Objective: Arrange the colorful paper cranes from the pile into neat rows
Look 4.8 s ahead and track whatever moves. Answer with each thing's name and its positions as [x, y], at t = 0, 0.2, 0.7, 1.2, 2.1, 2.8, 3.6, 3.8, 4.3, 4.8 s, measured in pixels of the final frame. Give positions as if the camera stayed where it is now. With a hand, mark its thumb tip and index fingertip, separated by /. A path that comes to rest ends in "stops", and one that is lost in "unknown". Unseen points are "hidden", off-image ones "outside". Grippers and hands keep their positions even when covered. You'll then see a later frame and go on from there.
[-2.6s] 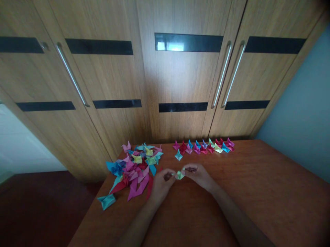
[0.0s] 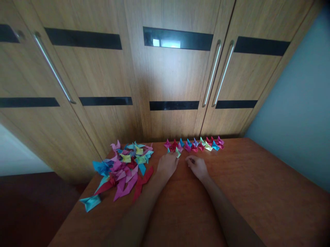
small magenta paper crane: hidden hidden hidden hidden hidden [170, 168] [169, 169] [169, 170] [175, 173] [181, 165]
left hand: [177, 159]/[178, 158] [166, 165]/[168, 163] [112, 172]/[112, 164] [117, 165]/[117, 162] [120, 165]/[120, 167] [167, 168]/[169, 170] [164, 171]/[167, 171] [164, 172]/[168, 169] [170, 178]/[174, 173] [177, 170]/[181, 169]
right hand: [188, 159]/[186, 161] [188, 160]/[186, 162] [188, 162]/[185, 163] [187, 161]/[185, 163] [187, 162]/[185, 163] [169, 171]/[166, 169] [172, 168]/[171, 168] [173, 168]/[172, 169] [178, 166]/[177, 169] [196, 158]/[194, 157]

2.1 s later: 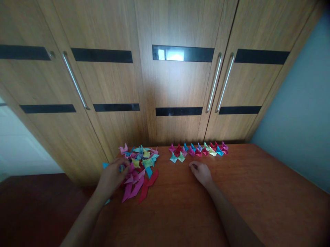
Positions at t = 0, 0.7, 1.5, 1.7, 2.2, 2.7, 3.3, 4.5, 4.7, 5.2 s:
small magenta paper crane: hidden [175, 171] [175, 172] [174, 173] [180, 176] [186, 168] hidden [189, 157] stops
left hand: [129, 166]/[130, 167] [172, 171]/[175, 172] [169, 174]/[172, 174] [170, 174]/[173, 172] [175, 180]/[179, 175] [182, 173]/[186, 172] [194, 158]/[193, 159] [154, 172]/[157, 170] [154, 173]/[157, 171] [151, 170]/[153, 169]
right hand: [192, 166]/[189, 168] [174, 173]/[172, 172] [178, 171]/[176, 170] [178, 171]/[177, 172] [183, 169]/[182, 172] [201, 162]/[199, 162] [200, 161]/[198, 160] [194, 163]/[194, 164] stops

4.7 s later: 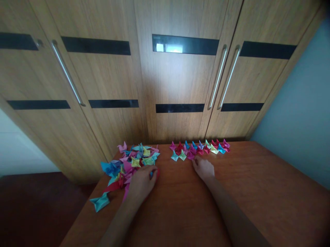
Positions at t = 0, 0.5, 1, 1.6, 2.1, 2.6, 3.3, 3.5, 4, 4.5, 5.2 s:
small yellow paper crane: [136, 163] [136, 163] [136, 163] [137, 165] [167, 169] [177, 180] [192, 176] [203, 170] [204, 168] [208, 172] [205, 168]
left hand: [155, 172]/[158, 171] [151, 170]/[153, 169] [130, 162]/[131, 155] [131, 163]/[135, 161] [157, 170]/[160, 168] [172, 184]/[176, 183] [188, 179]/[193, 179] [198, 171]/[203, 172] [200, 166]/[201, 169] [207, 180]/[208, 182] [211, 180]/[209, 180]
right hand: [194, 160]/[195, 162] [193, 161]/[194, 164] [190, 169]/[192, 173] [190, 169]/[192, 173] [183, 171]/[183, 173] [181, 175]/[181, 178] [198, 161]/[196, 165] [211, 158]/[208, 160] [213, 157]/[210, 158] [210, 158]/[208, 159] [210, 158]/[207, 159]

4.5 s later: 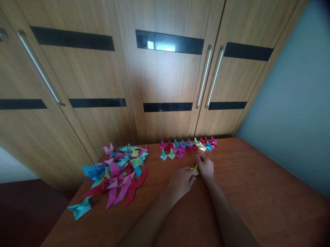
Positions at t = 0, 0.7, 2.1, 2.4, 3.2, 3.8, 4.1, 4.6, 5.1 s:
small yellow paper crane: [195, 170] [193, 166] [188, 152] stops
small pink paper crane: hidden hidden hidden [107, 185] [107, 185] [116, 191] [116, 193] [116, 193] [147, 175]
large red paper crane: [95, 191] [95, 191] [95, 191] [95, 191] hidden hidden [105, 186] [104, 189] [104, 189]
large magenta paper crane: [113, 194] [113, 194] [113, 194] [113, 194] [113, 194] [127, 189] stops
left hand: [194, 178]/[195, 179] [197, 178]/[196, 177] [195, 163]/[195, 162] [184, 183]/[186, 184] [90, 188]/[92, 185] [116, 189]/[118, 183] [113, 194]/[113, 185] [111, 204]/[109, 202] [117, 198]/[118, 192]
right hand: [198, 156]/[196, 158] [198, 156]/[195, 158] [198, 156]/[196, 157] [196, 157]/[194, 158] [172, 174]/[170, 177] [172, 174]/[169, 177] [172, 174]/[169, 177] [172, 174]/[170, 177] [168, 174]/[167, 177]

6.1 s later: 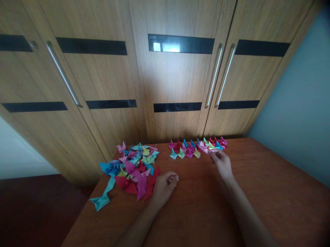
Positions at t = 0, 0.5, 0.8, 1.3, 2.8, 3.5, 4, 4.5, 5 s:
small pink paper crane: [203, 148] [207, 155] [205, 154] stops
small light pink paper crane: [123, 159] [123, 159] [123, 159] [123, 159] hidden [182, 165] [181, 171] [183, 170] [215, 154]
left hand: [177, 177]/[178, 180] [177, 179]/[180, 182] [178, 180]/[181, 182] [177, 180]/[180, 182] [128, 158]/[125, 160] [179, 165]/[178, 166] [180, 170]/[179, 169] [178, 168]/[181, 170] [176, 167]/[181, 174]
right hand: [210, 151]/[208, 153] [209, 157]/[211, 156] [206, 157]/[209, 154] [205, 157]/[209, 156] [193, 162]/[195, 167] [190, 162]/[187, 162] [185, 169]/[184, 169] [189, 167]/[188, 168] [218, 157]/[220, 158]

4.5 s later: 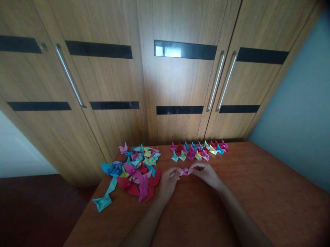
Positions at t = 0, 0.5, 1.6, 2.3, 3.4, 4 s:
small light pink paper crane: [185, 172] [216, 157] [214, 156] stops
pale green paper crane: [150, 161] [150, 161] [150, 161] [150, 161] [152, 161] [163, 160]
left hand: [181, 170]/[183, 172] [178, 169]/[182, 176] [179, 170]/[184, 178] [177, 169]/[180, 173] [146, 162]/[149, 160] [156, 160]/[160, 158]
right hand: [191, 169]/[190, 170] [220, 160]/[221, 161] [215, 160]/[218, 156] [193, 164]/[191, 166] [187, 169]/[188, 174] [185, 168]/[184, 172]

